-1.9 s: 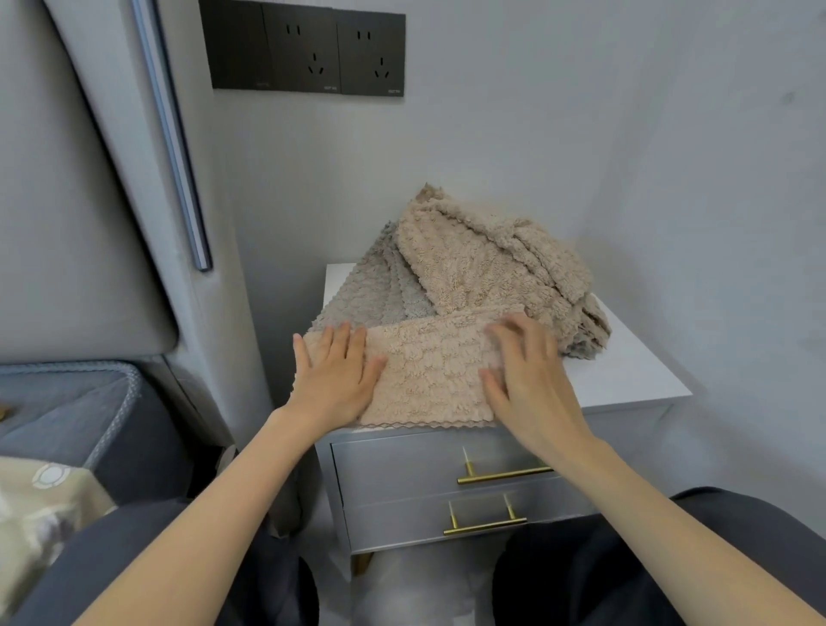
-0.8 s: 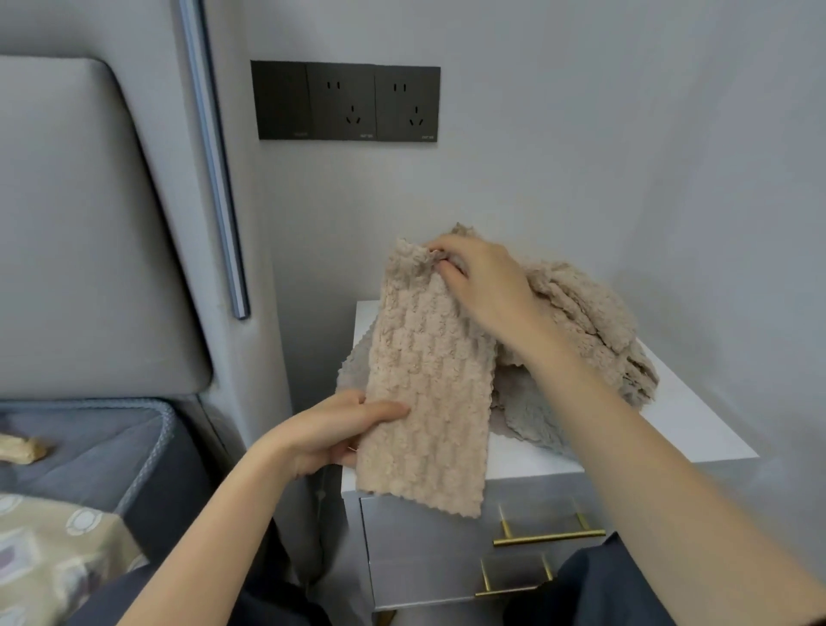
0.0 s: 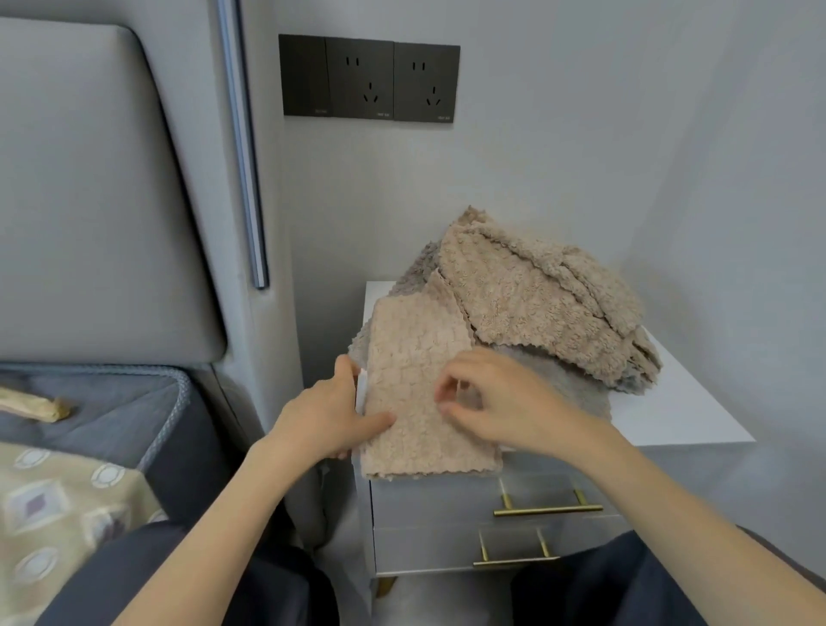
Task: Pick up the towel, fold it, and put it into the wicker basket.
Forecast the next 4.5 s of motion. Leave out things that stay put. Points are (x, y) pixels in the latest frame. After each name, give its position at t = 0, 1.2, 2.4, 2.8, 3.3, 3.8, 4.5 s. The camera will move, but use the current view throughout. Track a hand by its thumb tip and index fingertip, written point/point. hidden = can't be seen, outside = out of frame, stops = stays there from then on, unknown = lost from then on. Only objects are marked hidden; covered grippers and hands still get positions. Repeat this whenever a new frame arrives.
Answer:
beige textured towel: (423, 385) (423, 370) stops
left hand: (395, 416)/(359, 380) (387, 408)/(365, 436) (385, 430)/(405, 401) (377, 398)/(379, 408) (380, 393)/(387, 388) (391, 422)/(410, 414) (384, 409)/(390, 396)
right hand: (435, 407)/(432, 402) (467, 395)/(480, 414) (470, 433)/(461, 411) (473, 396)/(466, 402) (473, 386)/(475, 384) (450, 429)/(431, 411) (479, 404)/(457, 386)

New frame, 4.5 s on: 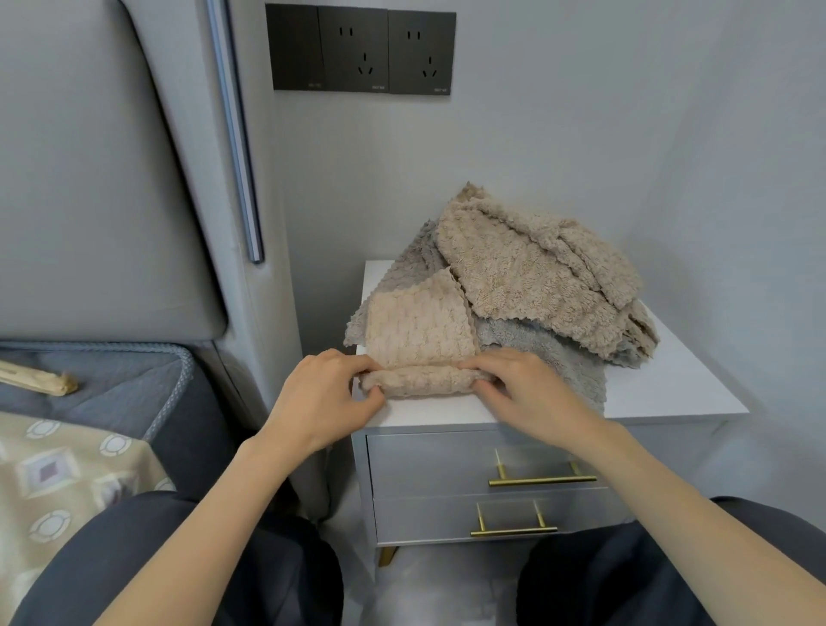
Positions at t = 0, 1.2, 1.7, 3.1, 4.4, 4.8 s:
beige textured towel: (419, 346) (422, 350) (420, 349) (418, 373) (422, 379) (421, 383)
left hand: (379, 382)/(386, 370) (386, 388)/(399, 379) (380, 383)/(389, 362) (397, 407)/(396, 373) (396, 370)/(365, 386) (397, 373)/(375, 383)
right hand: (474, 377)/(452, 360) (460, 409)/(445, 383) (475, 384)/(456, 359) (460, 404)/(454, 367) (452, 379)/(478, 384) (451, 389)/(470, 384)

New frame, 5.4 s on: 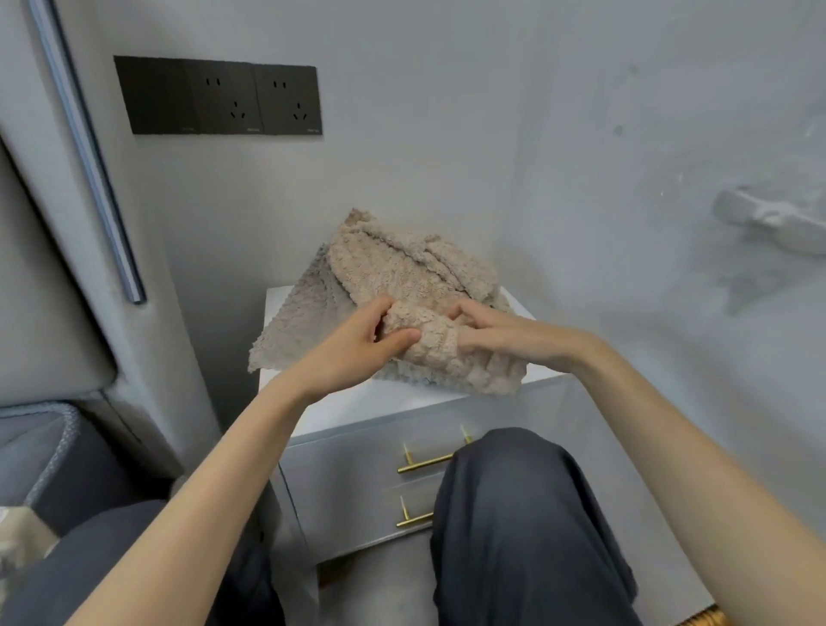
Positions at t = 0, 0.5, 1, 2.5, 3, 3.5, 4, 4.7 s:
beige textured towel: (432, 339) (700, 469) outside outside outside outside outside hidden
left hand: (421, 328)/(405, 335) (632, 406)/(607, 402) (791, 624)/(745, 601) (694, 598)/(700, 600) (708, 593)/(713, 594) (626, 466)/(637, 466) (423, 305)/(436, 299) (327, 287)/(339, 275)
right hand: (447, 348)/(438, 336) (646, 439)/(633, 434) outside outside outside (669, 586)/(652, 558) (525, 355)/(512, 339) (425, 264)/(430, 249)

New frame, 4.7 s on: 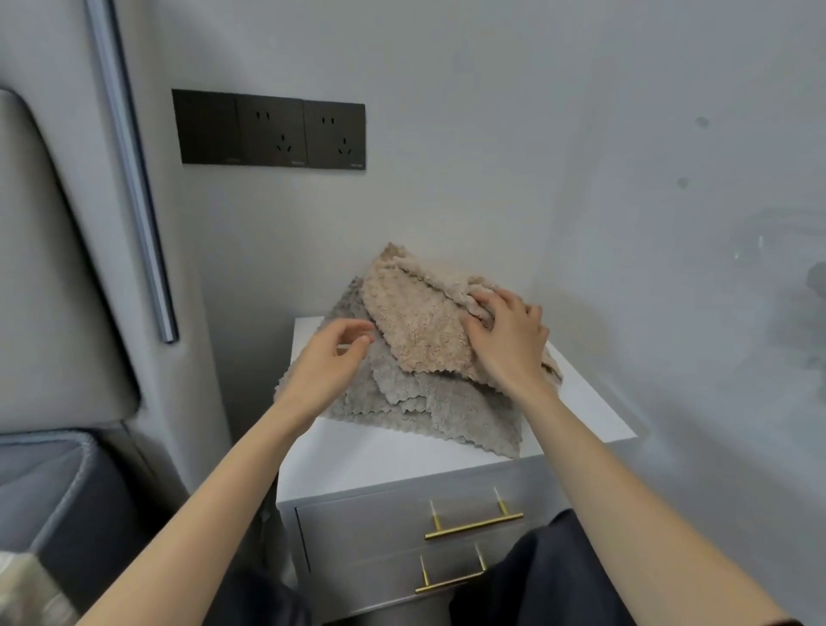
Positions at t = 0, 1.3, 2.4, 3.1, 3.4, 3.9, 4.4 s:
beige textured towel: (462, 289) (367, 409) (406, 365) (380, 423) (382, 423) (384, 409) (387, 418)
left hand: (365, 333)/(378, 321) (298, 369)/(299, 394) (284, 344)/(301, 347) (295, 406)/(290, 419) (283, 417)/(271, 430) (270, 377)/(274, 381) (276, 398)/(264, 381)
right hand: (467, 311)/(472, 294) (411, 366)/(426, 331) (504, 319)/(492, 316) (451, 373)/(448, 369) (454, 396)/(476, 407) (473, 365)/(477, 382) (470, 396)/(482, 402)

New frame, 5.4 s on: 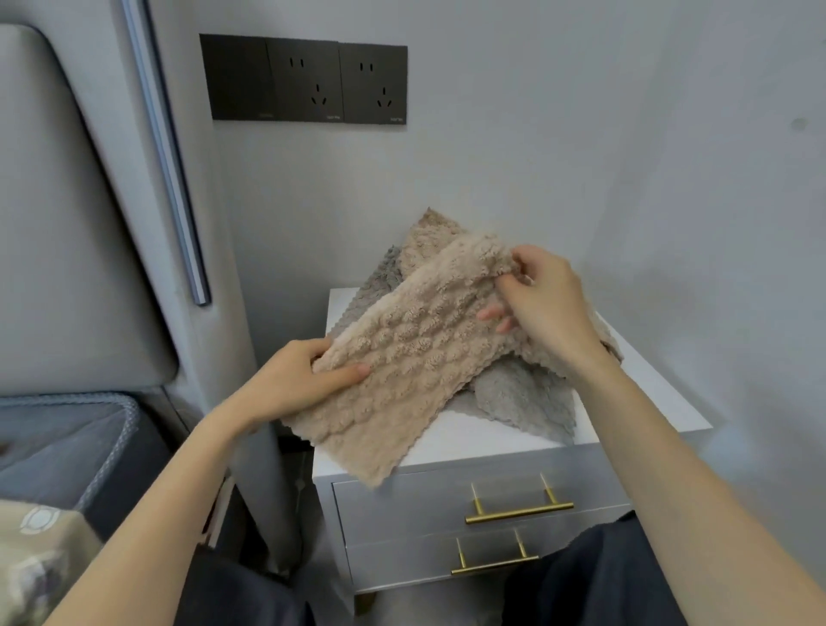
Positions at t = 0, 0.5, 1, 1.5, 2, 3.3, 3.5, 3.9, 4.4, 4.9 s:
beige textured towel: (403, 355) (380, 371) (380, 380) (379, 382) (376, 376) (376, 371) (375, 369) (378, 375) (378, 382) (378, 383)
left hand: (370, 366)/(358, 368) (380, 394)/(372, 383) (366, 429)/(325, 372) (365, 489)/(371, 435) (343, 420)/(338, 426) (343, 432)/(350, 399) (331, 425)/(348, 397) (332, 417)/(336, 420) (335, 424)/(356, 408) (340, 432)/(356, 421)
right hand: (506, 278)/(487, 273) (394, 301)/(366, 262) (423, 394)/(397, 394) (423, 472)/(407, 435) (422, 413)/(425, 425) (430, 436)/(419, 422) (437, 436)/(418, 415) (434, 395)/(426, 400) (426, 397)/(416, 385) (437, 444)/(411, 423)

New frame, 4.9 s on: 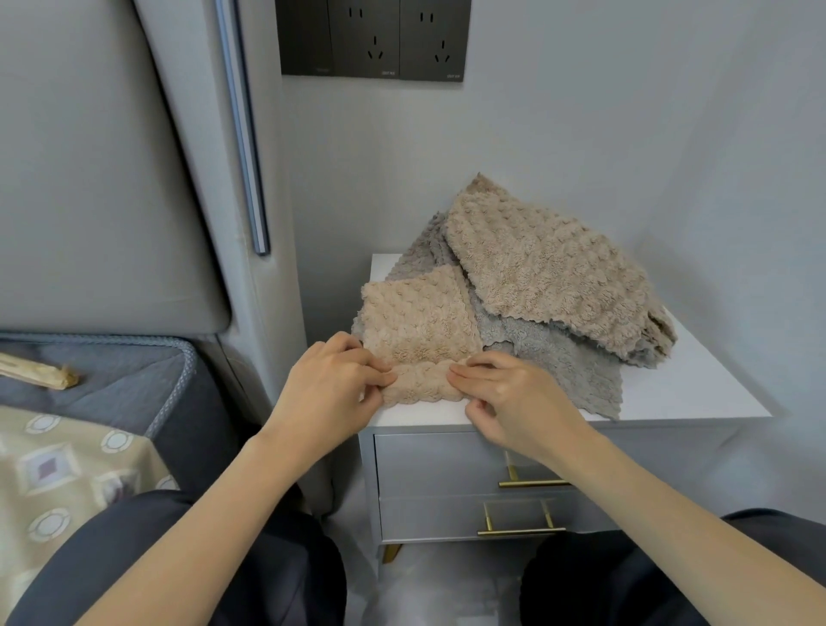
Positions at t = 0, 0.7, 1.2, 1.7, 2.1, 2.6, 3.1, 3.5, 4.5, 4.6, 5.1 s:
beige textured towel: (421, 342) (422, 350) (422, 345) (420, 345) (420, 342) (424, 367) (423, 364) (422, 364) (421, 375) (420, 376) (432, 362)
left hand: (381, 386)/(397, 377) (375, 374)/(371, 394) (374, 370)/(395, 358) (390, 382)/(397, 375) (381, 376)/(387, 356) (385, 362)/(378, 376) (388, 380)/(403, 374) (385, 391)/(396, 358) (395, 367)/(367, 384) (396, 372)/(366, 384) (408, 357)/(401, 362)
right hand: (475, 406)/(451, 383) (470, 369)/(467, 360) (467, 359)/(462, 347) (463, 391)/(444, 368) (474, 376)/(455, 350) (471, 359)/(463, 358) (460, 394)/(436, 372) (465, 400)/(458, 365) (455, 374)/(477, 376) (450, 376)/(476, 376) (465, 371)/(474, 366)

